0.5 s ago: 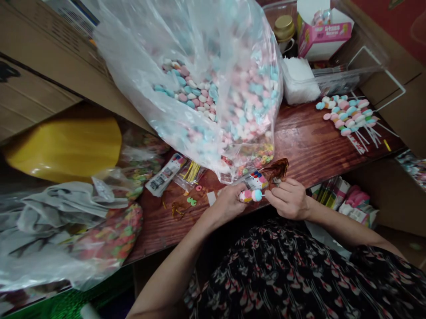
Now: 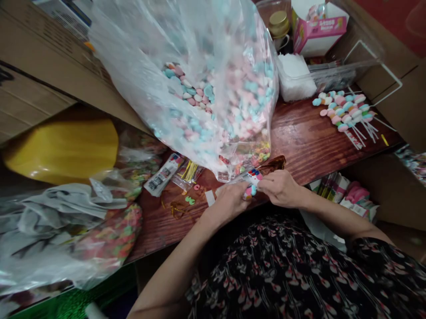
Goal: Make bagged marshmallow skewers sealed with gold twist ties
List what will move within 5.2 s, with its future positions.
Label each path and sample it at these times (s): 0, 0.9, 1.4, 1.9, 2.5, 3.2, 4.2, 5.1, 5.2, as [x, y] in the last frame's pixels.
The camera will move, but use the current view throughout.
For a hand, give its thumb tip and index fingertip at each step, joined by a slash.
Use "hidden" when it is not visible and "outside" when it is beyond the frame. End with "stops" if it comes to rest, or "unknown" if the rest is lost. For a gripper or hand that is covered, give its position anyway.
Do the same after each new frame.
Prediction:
pastel marshmallow skewer: [251, 191] [251, 187] [238, 190] [235, 197] [222, 222] [233, 221] hidden [246, 185] [248, 185]
small clear printed bag: [249, 191] [251, 186] [239, 186] [235, 195] [222, 220] [233, 221] hidden [248, 179] [250, 180]
left hand: [250, 199]/[249, 194] [260, 196]/[258, 184] [237, 181]/[238, 179] [230, 185]/[238, 178] [231, 200]/[231, 209] [247, 207]/[245, 215] [247, 190]/[246, 200] [249, 184]/[252, 191] [249, 188]/[251, 194]
right hand: [262, 188]/[262, 190] [266, 176]/[261, 181] [252, 173]/[247, 162] [235, 182]/[230, 185] [239, 199]/[225, 200] [250, 204]/[249, 203] [282, 108]/[281, 108] [259, 188]/[242, 183] [258, 188]/[241, 184]

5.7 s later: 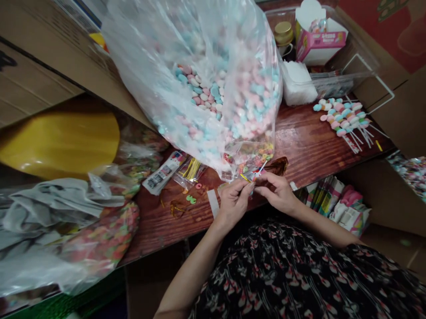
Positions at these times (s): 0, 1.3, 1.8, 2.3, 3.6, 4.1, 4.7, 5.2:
pastel marshmallow skewer: [252, 185] [241, 198] [206, 239] [174, 274] hidden hidden hidden hidden
small clear printed bag: [253, 181] [243, 198] [206, 239] [174, 274] hidden hidden hidden hidden
gold twist tie: [245, 178] hidden hidden [179, 264] hidden hidden hidden hidden
pastel marshmallow skewer: hidden hidden hidden hidden [335, 126] [304, 152] [270, 175] [263, 179]
left hand: [253, 185]/[254, 193] [245, 207]/[246, 204] [236, 186]/[233, 165] [183, 270]/[185, 260] [241, 186]/[244, 186] [239, 186]/[240, 189] stops
right hand: [258, 188]/[258, 185] [259, 201]/[260, 202] unknown

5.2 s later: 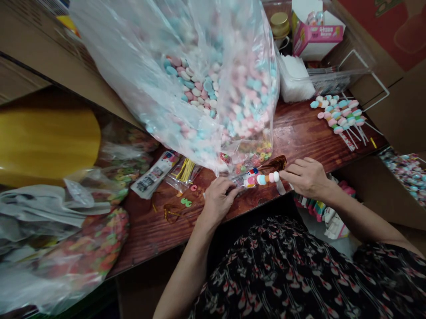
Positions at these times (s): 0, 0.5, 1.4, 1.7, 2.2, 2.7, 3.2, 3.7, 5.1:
pastel marshmallow skewer: [262, 179] [252, 184] [250, 188] [251, 189] [238, 199] [247, 196] [239, 214] hidden [239, 200]
small clear printed bag: [240, 185] [240, 187] [249, 187] [251, 187] [240, 195] [246, 193] [239, 213] hidden [240, 198]
left hand: [239, 188]/[237, 189] [244, 191]/[243, 176] [263, 195]/[252, 189] [265, 195]/[258, 191] [241, 184]/[241, 190] [241, 185]/[247, 189] [248, 192]/[248, 199] [254, 198]/[256, 196] [246, 186]/[245, 189]
right hand: [287, 175]/[281, 176] [275, 180]/[270, 179] [272, 182]/[270, 184] [263, 189]/[264, 190] [258, 176]/[250, 169] [249, 184]/[243, 186] [254, 192]/[241, 193] [259, 192]/[262, 194] [273, 169]/[272, 170]

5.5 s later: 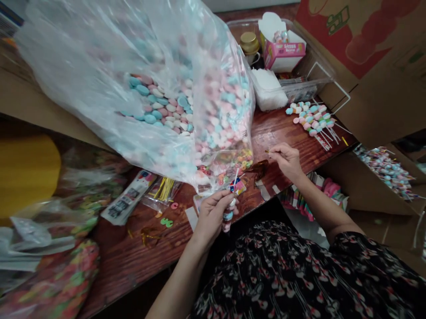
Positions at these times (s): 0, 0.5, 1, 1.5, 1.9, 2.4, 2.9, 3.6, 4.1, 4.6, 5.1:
pastel marshmallow skewer: [228, 214] [240, 207] [232, 201] [229, 203] [229, 202] [226, 227] [229, 241] [225, 217] [222, 199] [211, 230] outside
small clear printed bag: [229, 210] [240, 204] [232, 196] [229, 199] [229, 199] [227, 226] [230, 240] [226, 218] [222, 202] [211, 230] outside
gold twist tie: [268, 154] [247, 180] [234, 191] [224, 196] [223, 192] [235, 205] hidden hidden [227, 221] hidden hidden
left hand: [235, 195]/[235, 199] [246, 188]/[247, 191] [237, 197]/[242, 200] [232, 199]/[235, 204] [230, 196]/[233, 201] [241, 213]/[240, 217] [249, 242]/[245, 240] [246, 220]/[246, 222] [201, 194]/[225, 195] [218, 235]/[221, 224] [171, 298]/[174, 301]
right hand: [270, 153]/[269, 155] [249, 179]/[250, 178] [240, 189]/[232, 191] [235, 195]/[225, 189] [237, 194]/[233, 195] [244, 209]/[246, 212] [253, 234]/[251, 232] [240, 183]/[240, 189] [237, 215]/[236, 217] [215, 226]/[222, 229] [246, 205]/[244, 209]

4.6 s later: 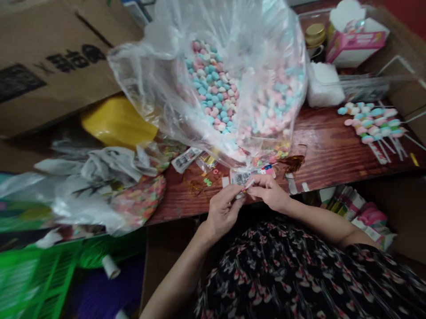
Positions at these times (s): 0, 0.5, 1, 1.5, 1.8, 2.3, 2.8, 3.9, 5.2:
pastel marshmallow skewer: [241, 192] [191, 253] hidden hidden hidden hidden hidden hidden hidden
small clear printed bag: [241, 192] [191, 253] hidden hidden hidden hidden hidden hidden hidden
pastel marshmallow skewer: hidden hidden hidden [364, 127] [363, 127] [352, 144] [343, 145] [348, 153] [272, 176]
small clear printed bag: hidden hidden [257, 167] [255, 168] [255, 168] [254, 171] [254, 171] [251, 173] [248, 177]
left hand: [245, 198]/[249, 192] [199, 233]/[200, 237] [266, 181]/[266, 175] [247, 177]/[255, 173] [247, 179]/[252, 173] [251, 179]/[251, 173] [247, 177]/[247, 177] [245, 177]/[241, 182] [246, 177]/[243, 181]
right hand: [245, 190]/[250, 196] [274, 185]/[270, 188] [334, 176]/[328, 172] [380, 135]/[382, 134] [383, 136]/[379, 137] [382, 141]/[378, 146] [356, 137]/[359, 148] [377, 157]/[382, 162] [302, 180]/[296, 180]

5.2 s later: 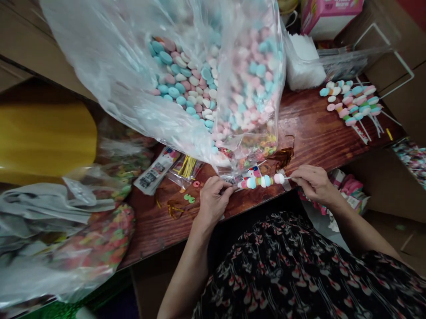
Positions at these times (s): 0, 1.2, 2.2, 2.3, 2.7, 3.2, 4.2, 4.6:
pastel marshmallow skewer: [264, 181] [258, 189] [263, 196] [263, 193] [266, 191] [264, 197] [250, 194] [244, 169]
small clear printed bag: [236, 186] [247, 191] [256, 200] [256, 198] [259, 196] [259, 200] [246, 195] [236, 168]
left hand: [234, 186]/[232, 190] [248, 197]/[250, 191] [274, 210]/[268, 200] [272, 208]/[268, 194] [263, 210]/[264, 177] [264, 209]/[267, 176] [255, 212]/[246, 199] [255, 216]/[239, 214]
right hand: [297, 179]/[290, 181] [293, 190]/[284, 189] [288, 191]/[284, 191] [288, 186]/[285, 188] [294, 183]/[286, 185] [287, 192]/[283, 194] [271, 192]/[269, 195] [269, 182]/[269, 188]

